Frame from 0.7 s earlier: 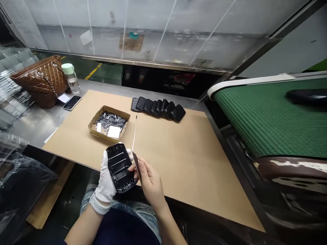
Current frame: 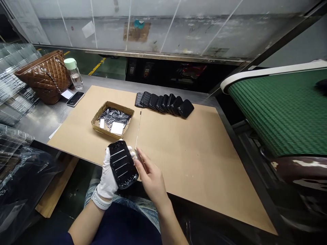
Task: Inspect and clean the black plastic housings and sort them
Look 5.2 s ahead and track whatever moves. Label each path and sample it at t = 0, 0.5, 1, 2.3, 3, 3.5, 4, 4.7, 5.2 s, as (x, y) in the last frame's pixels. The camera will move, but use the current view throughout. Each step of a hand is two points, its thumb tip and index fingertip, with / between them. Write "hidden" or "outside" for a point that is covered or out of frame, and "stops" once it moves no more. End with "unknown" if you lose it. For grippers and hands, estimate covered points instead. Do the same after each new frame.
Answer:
black ribbed plastic housing: (123, 164) (124, 169) (124, 170) hidden (124, 169) (118, 162) (102, 156) (107, 149) (119, 157)
silver utility knife: (139, 159) (133, 163) (133, 164) hidden hidden (157, 162) (160, 158) stops
white square sponge: (117, 128) (117, 128) (117, 128) (117, 128) (117, 128) (117, 128) (114, 126) (114, 139) (130, 145)
left hand: (110, 149)/(125, 147) (113, 154)/(125, 150) (113, 156)/(124, 151) unknown
right hand: (136, 159)/(135, 147) (128, 161)/(124, 149) (128, 162)/(123, 150) (127, 162)/(123, 146) (126, 161)/(122, 146) (147, 150)/(144, 146) (111, 129)/(114, 125) (115, 141)/(112, 132) (126, 155)/(120, 149)

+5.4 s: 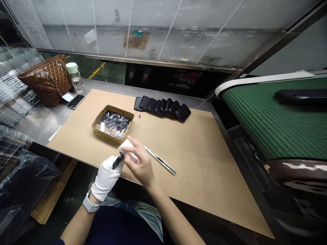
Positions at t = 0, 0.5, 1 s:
black ribbed plastic housing: (118, 161) (114, 162) (110, 162)
white square sponge: (128, 150) (116, 162) (120, 151)
left hand: (122, 160)/(121, 163) (121, 161)/(122, 162) (113, 163)/(110, 160)
right hand: (123, 160)/(116, 155) (118, 163)/(112, 159) (121, 149)/(116, 147)

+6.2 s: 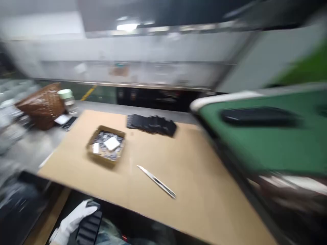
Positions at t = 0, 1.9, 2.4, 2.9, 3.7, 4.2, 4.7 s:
black ribbed plastic housing: (259, 117) hidden (250, 116) (178, 118) (124, 183) (126, 187) (126, 189)
left hand: (98, 205)/(97, 202) outside unknown

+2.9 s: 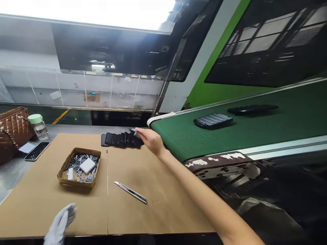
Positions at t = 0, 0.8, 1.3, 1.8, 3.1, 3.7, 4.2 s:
black ribbed plastic housing: (136, 134) (101, 199) (103, 203) (104, 205) (87, 211) (55, 214) (94, 215)
silver utility knife: (130, 193) (130, 193) (130, 193) (130, 193) (130, 193) (130, 193) (110, 205)
right hand: (141, 135)/(136, 132) (111, 221)/(113, 200) (110, 226)/(114, 202) (107, 230)/(111, 205) (102, 214)/(100, 213) (106, 177)/(108, 171) (106, 206)/(102, 193)

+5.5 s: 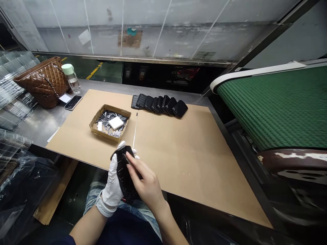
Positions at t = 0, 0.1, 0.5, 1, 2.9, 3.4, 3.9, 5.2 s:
black ribbed plastic housing: (126, 173) (126, 173) (127, 172) (127, 171) (115, 173) (116, 168) hidden (94, 160)
silver utility knife: (136, 169) (135, 167) hidden hidden (154, 161) stops
white square sponge: (116, 122) (116, 122) (116, 122) (116, 122) (124, 163) (135, 161) (127, 167) (119, 123)
left hand: (116, 155)/(123, 147) (117, 155)/(125, 147) (118, 156)/(126, 149) (119, 157)/(125, 151) (124, 171)/(126, 171) (124, 170)/(122, 172) unknown
right hand: (130, 166)/(125, 152) (130, 166)/(127, 152) (131, 163)/(126, 147) (130, 163)/(124, 147) (127, 172)/(117, 160) (134, 177)/(121, 164) (132, 179)/(121, 165) (115, 138)/(113, 135)

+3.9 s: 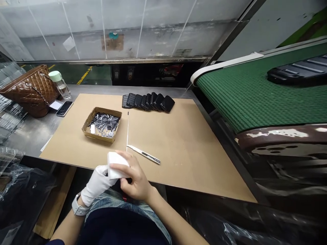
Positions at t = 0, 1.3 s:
white square sponge: (118, 165) (109, 125)
right hand: (124, 177)/(113, 164) (107, 140)/(105, 137)

